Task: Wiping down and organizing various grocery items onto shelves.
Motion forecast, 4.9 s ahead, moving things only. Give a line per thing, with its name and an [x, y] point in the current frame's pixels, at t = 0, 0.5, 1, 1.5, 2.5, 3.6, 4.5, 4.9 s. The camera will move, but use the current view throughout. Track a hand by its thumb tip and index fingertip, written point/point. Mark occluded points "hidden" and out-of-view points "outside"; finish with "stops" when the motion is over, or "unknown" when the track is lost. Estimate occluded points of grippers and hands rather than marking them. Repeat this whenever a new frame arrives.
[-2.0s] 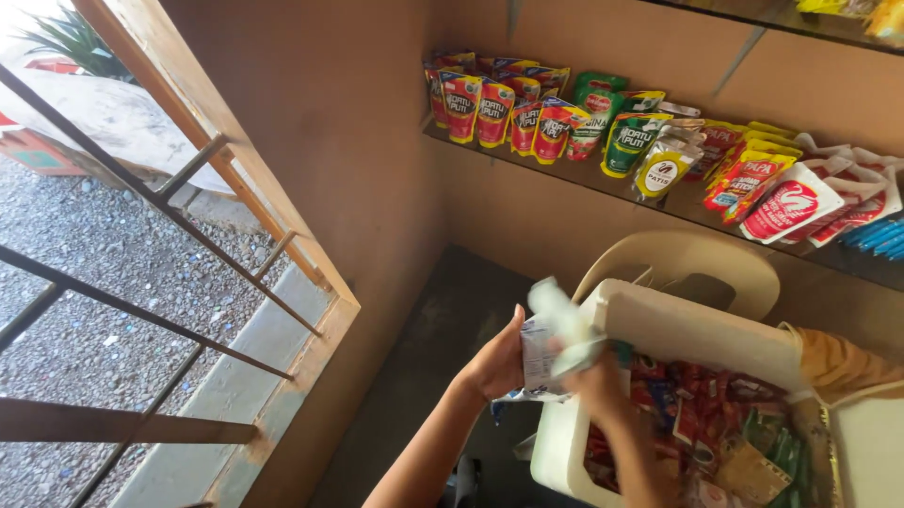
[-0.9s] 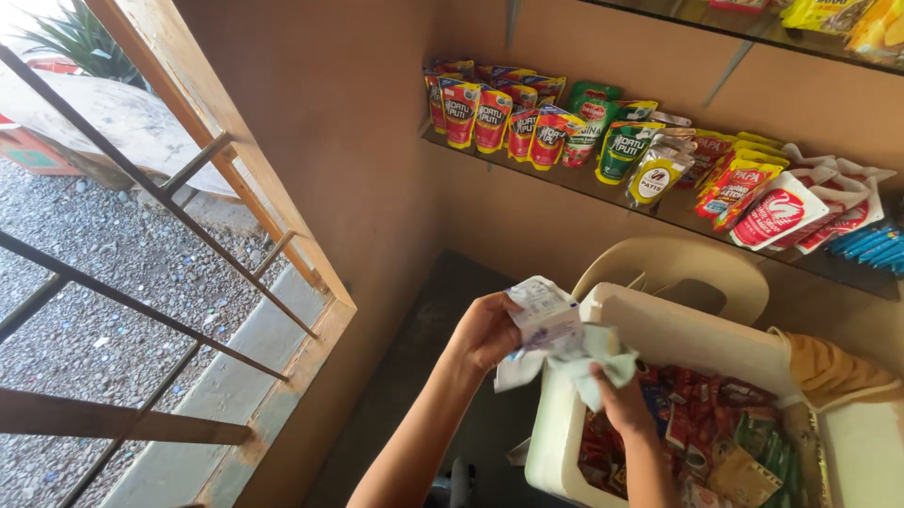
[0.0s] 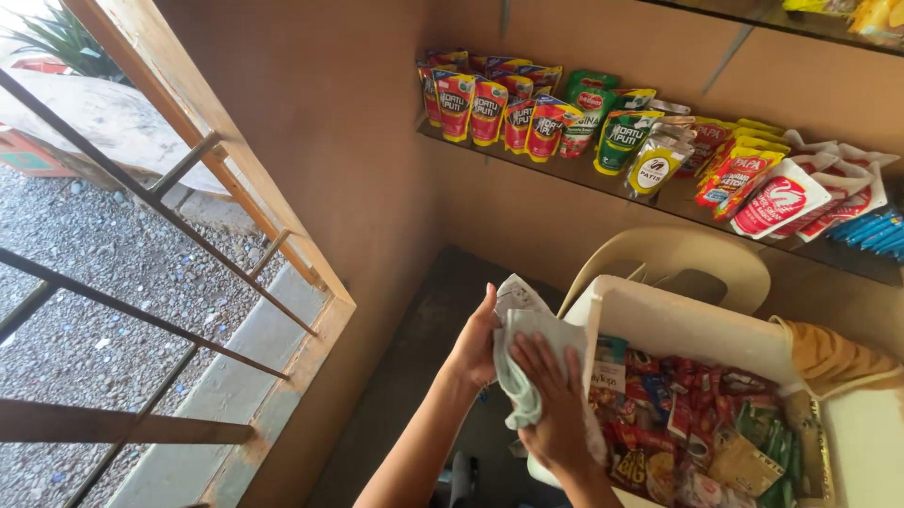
strip of Nestea sachets: [530, 313] [533, 336] [527, 326] [517, 350] [574, 367] [606, 334] [580, 334] [583, 330]
pale green wiping cloth: [530, 370] [582, 383] [578, 358] [551, 376] [664, 413] outside stops
left hand: [488, 286]/[535, 305] [477, 287]/[510, 289] [491, 302]/[512, 301] [491, 313]/[525, 328] [546, 337]/[579, 331] [602, 377]/[559, 361] [571, 324]/[560, 315] [599, 337]/[593, 322]
right hand: [518, 395]/[514, 346] [566, 398]/[573, 361] [564, 359]/[570, 343] [543, 363]/[548, 361] [656, 444]/[657, 380] [649, 317]/[628, 306] [640, 362]/[619, 342] [571, 349]/[578, 349]

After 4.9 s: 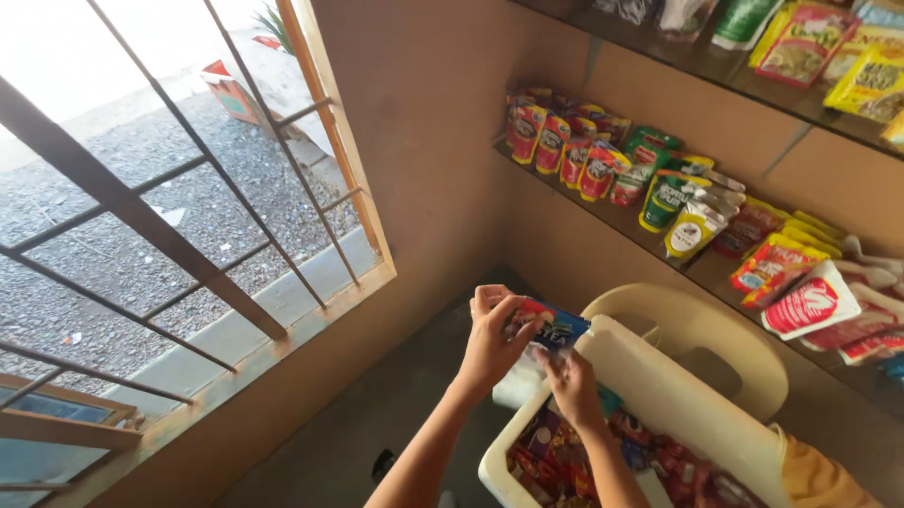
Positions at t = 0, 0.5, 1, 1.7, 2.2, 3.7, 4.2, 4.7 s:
strip of Nestea sachets: [544, 333] [551, 310] [551, 343] [553, 302] [561, 326] [583, 350] [560, 345] [576, 377]
left hand: [537, 325]/[530, 306] [539, 296]/[527, 277] [550, 338]/[529, 312] [554, 299]/[543, 275] [566, 326]/[542, 309] [589, 340]/[549, 284] [563, 340]/[538, 301] [578, 377]/[561, 314]
right hand: [541, 359]/[550, 365] [520, 385]/[531, 391] [565, 352]/[556, 335] [538, 377]/[538, 367] [613, 334]/[583, 314] [585, 377]/[579, 361] [606, 361]/[595, 339] [621, 369]/[594, 350]

